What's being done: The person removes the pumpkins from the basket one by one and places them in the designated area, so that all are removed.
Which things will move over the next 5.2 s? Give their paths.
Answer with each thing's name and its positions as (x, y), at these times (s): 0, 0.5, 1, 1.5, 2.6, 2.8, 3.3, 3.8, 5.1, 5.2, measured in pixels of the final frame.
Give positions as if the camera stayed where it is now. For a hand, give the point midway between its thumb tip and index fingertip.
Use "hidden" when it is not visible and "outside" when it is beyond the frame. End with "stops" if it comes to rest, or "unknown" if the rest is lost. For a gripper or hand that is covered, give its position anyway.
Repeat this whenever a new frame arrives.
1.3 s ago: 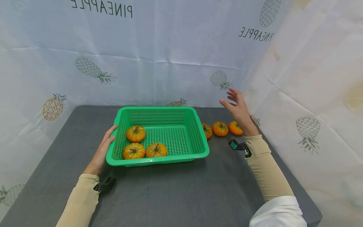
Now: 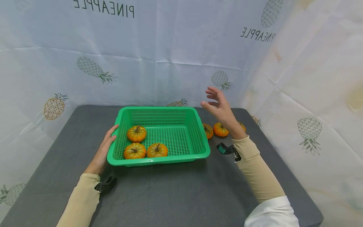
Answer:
right hand: (206, 95) (197, 96) (189, 97) (181, 99) (163, 116) (160, 116) (148, 113) (140, 110) (129, 121) (128, 121)

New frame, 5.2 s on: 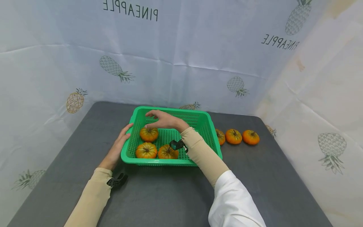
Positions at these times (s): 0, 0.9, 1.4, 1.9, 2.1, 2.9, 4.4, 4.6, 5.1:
small orange pumpkin: (149, 134) (149, 134) (149, 133) (150, 134) (151, 134) (151, 134) (152, 134) (152, 134) (157, 130)
right hand: (144, 121) (142, 132) (143, 134) (144, 134) (145, 135) (145, 135) (145, 135) (146, 135) (151, 131)

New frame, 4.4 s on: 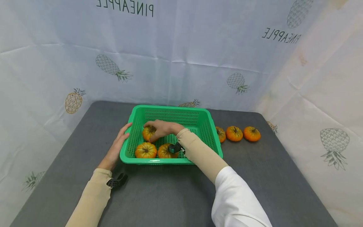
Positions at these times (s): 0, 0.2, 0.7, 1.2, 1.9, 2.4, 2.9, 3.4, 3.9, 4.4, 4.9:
small orange pumpkin: (151, 133) (151, 133) (155, 130) (163, 126) (170, 126) (174, 125) (179, 124) (183, 124) (188, 125) (197, 125) (205, 124)
right hand: (144, 135) (145, 134) (150, 131) (157, 128) (164, 128) (168, 128) (173, 126) (177, 125) (182, 126) (192, 126) (200, 125)

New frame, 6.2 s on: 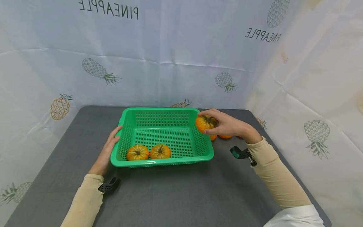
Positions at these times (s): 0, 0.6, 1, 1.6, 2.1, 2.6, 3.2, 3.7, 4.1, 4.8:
small orange pumpkin: (206, 124) (213, 125) (216, 126) (219, 129) (222, 132) (222, 134) (221, 137) (220, 140) (219, 143) (218, 146)
right hand: (202, 124) (208, 126) (211, 127) (216, 129) (218, 132) (219, 135) (217, 138) (216, 141) (214, 144) (212, 147)

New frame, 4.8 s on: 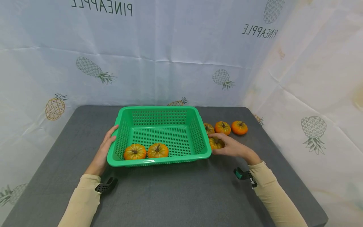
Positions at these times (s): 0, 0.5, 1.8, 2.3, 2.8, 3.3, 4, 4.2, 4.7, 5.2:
small orange pumpkin: (216, 144) (215, 145) (214, 149) stops
right hand: (210, 145) (210, 147) (209, 150) (209, 151) (209, 152) (209, 151) (216, 138) (213, 135) (207, 128) (195, 125)

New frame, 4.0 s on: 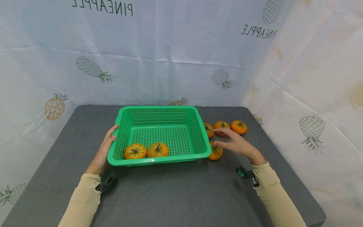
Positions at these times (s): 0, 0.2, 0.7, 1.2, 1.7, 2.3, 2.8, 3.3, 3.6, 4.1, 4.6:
right hand: (215, 138) (213, 135) (207, 128) (195, 124) (189, 132) (185, 132) (178, 134) (172, 135) (167, 135) (158, 135) (152, 143)

